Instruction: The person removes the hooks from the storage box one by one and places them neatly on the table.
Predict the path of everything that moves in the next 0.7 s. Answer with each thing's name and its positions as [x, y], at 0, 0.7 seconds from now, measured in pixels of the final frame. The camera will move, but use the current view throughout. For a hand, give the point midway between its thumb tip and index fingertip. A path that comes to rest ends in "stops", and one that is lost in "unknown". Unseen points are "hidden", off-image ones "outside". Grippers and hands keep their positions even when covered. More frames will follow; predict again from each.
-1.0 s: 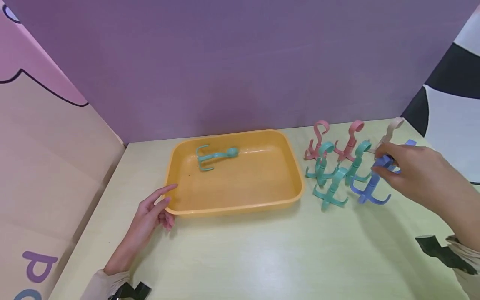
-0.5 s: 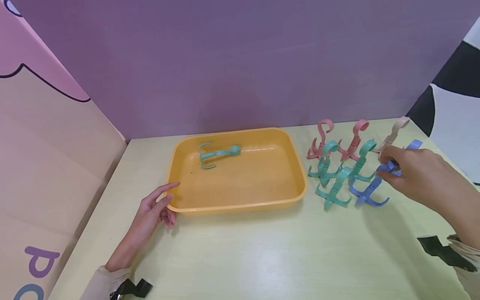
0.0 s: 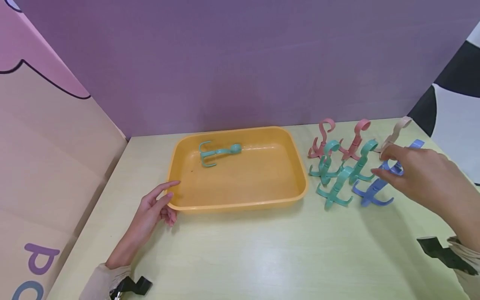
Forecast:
right hand: [381, 168] [372, 162]

